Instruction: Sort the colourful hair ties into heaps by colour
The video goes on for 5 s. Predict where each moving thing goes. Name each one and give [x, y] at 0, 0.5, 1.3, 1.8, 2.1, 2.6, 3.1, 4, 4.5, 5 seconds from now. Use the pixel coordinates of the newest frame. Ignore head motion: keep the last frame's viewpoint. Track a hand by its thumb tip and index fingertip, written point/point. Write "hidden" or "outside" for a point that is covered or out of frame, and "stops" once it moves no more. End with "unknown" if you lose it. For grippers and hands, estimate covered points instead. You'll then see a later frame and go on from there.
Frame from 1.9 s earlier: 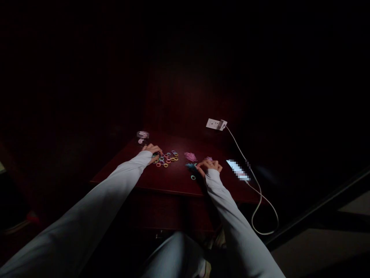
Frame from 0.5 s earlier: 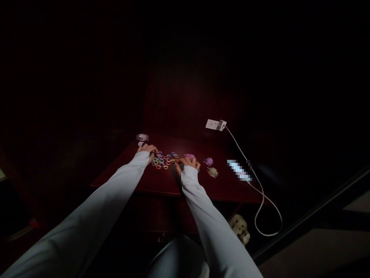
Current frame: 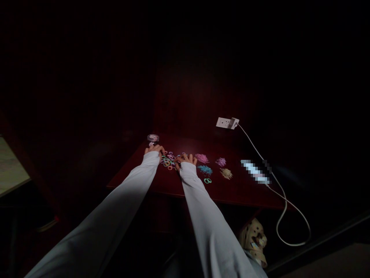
green hair tie: hidden [179, 162] [198, 160] [210, 177] [205, 180] [209, 182] stops
left hand: [159, 154]/[163, 154] [162, 155]/[165, 154] [165, 156]/[167, 156] [166, 156]/[167, 156] [165, 156]/[167, 156] [166, 156]/[167, 156] [162, 155]/[166, 154] [164, 157]/[166, 157] [167, 158]/[170, 157] [172, 161]/[173, 160]
right hand: [176, 163]/[174, 161] [175, 161]/[176, 164] [199, 159]/[200, 161] [208, 174]/[210, 176] [203, 177]/[205, 178] [205, 167]/[204, 169] [178, 160]/[176, 158] [172, 161]/[173, 162] [175, 158]/[176, 160] [178, 155]/[178, 158]

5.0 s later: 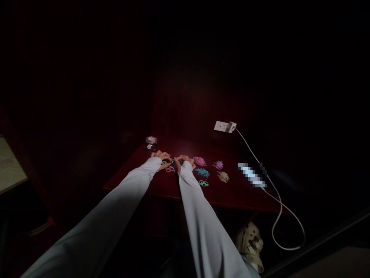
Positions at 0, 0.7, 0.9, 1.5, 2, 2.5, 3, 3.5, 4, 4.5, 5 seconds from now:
green hair tie: [167, 161] [173, 160] [172, 160] [172, 161] [172, 161] [192, 161] [206, 183] [209, 185] stops
left hand: [169, 163]/[171, 162] [170, 162]/[169, 163] [170, 163]/[169, 163] [169, 160]/[168, 160] [168, 160]/[168, 160] [169, 160]/[169, 160] [168, 160]/[168, 160] [166, 157]/[166, 157] [159, 154]/[161, 155] [165, 159]/[163, 160] [163, 158]/[161, 159]
right hand: [176, 157]/[176, 161] [177, 155]/[177, 156] [174, 158]/[174, 159] [174, 160]/[173, 163] [173, 161]/[173, 164] [197, 164]/[197, 166] [206, 180]/[207, 181] [215, 173]/[210, 175] [166, 165]/[165, 163] [175, 165]/[173, 164] [175, 165]/[173, 164]

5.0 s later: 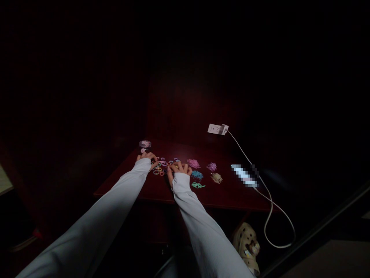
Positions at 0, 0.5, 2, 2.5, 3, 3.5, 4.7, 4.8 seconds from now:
green hair tie: hidden [157, 165] [164, 163] [170, 166] [171, 166] hidden [202, 186] [202, 186]
left hand: [157, 161]/[155, 162] [157, 163]/[157, 165] [163, 163]/[162, 164] [168, 166]/[166, 167] [167, 164]/[166, 166] [164, 162]/[164, 165] stops

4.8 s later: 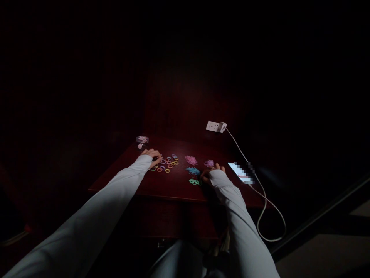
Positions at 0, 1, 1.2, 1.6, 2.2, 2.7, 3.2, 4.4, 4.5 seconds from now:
green hair tie: hidden [153, 161] [153, 160] [164, 161] [167, 162] [184, 165] [191, 179] [196, 181] [196, 182]
left hand: [161, 158]/[160, 160] [153, 160]/[150, 161] [154, 159]/[151, 160] [164, 158]/[162, 160] [166, 160]/[164, 162] [164, 158]/[163, 160] [163, 159]/[162, 161] [147, 155]/[145, 156] [147, 157]/[145, 157]
right hand: [204, 177]/[202, 176] [171, 169]/[170, 167] [170, 169]/[170, 167] [166, 164]/[167, 165] [168, 163]/[168, 166] [185, 163]/[185, 163] [192, 177]/[191, 176] [174, 171]/[175, 170] [170, 172]/[170, 170]

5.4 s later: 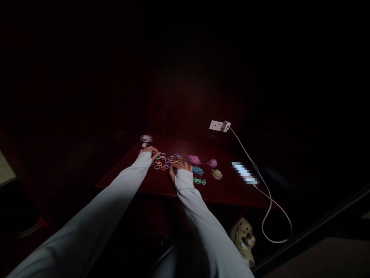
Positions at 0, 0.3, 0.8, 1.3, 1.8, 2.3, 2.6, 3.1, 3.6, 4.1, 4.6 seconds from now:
green hair tie: [156, 158] [168, 163] [168, 174] [168, 174] [168, 174] [172, 167] [171, 166] [172, 166] [172, 163] [174, 163] [198, 181]
left hand: [159, 153]/[157, 155] [169, 159]/[167, 160] [166, 157]/[164, 159] [166, 157]/[166, 160] [167, 159]/[166, 161] [170, 160]/[169, 163] stops
right hand: [171, 167]/[171, 168] [169, 164]/[170, 165] [170, 169]/[170, 170] [173, 165]/[172, 167] [171, 175]/[172, 173] [174, 165]/[175, 166] [173, 163]/[174, 165] [174, 162]/[174, 164] [173, 163]/[173, 165] [175, 162]/[175, 163] [203, 174]/[203, 175]

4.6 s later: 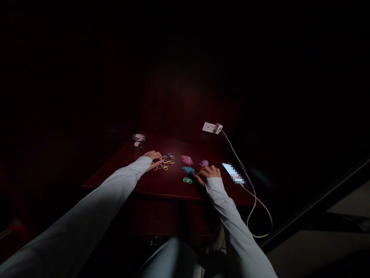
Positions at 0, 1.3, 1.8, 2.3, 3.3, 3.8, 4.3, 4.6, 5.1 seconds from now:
left hand: [163, 161]/[161, 163] [162, 161]/[160, 163] [154, 152]/[154, 153] [142, 154]/[149, 154] [148, 156]/[153, 155] [150, 157]/[153, 158] [153, 159]/[152, 159] [154, 158]/[152, 159] [153, 155]/[153, 156]
right hand: [195, 174]/[195, 175] [192, 179]/[193, 177] [167, 169]/[168, 164] [174, 163]/[172, 159] [168, 167]/[166, 161] [166, 168]/[165, 162] stops

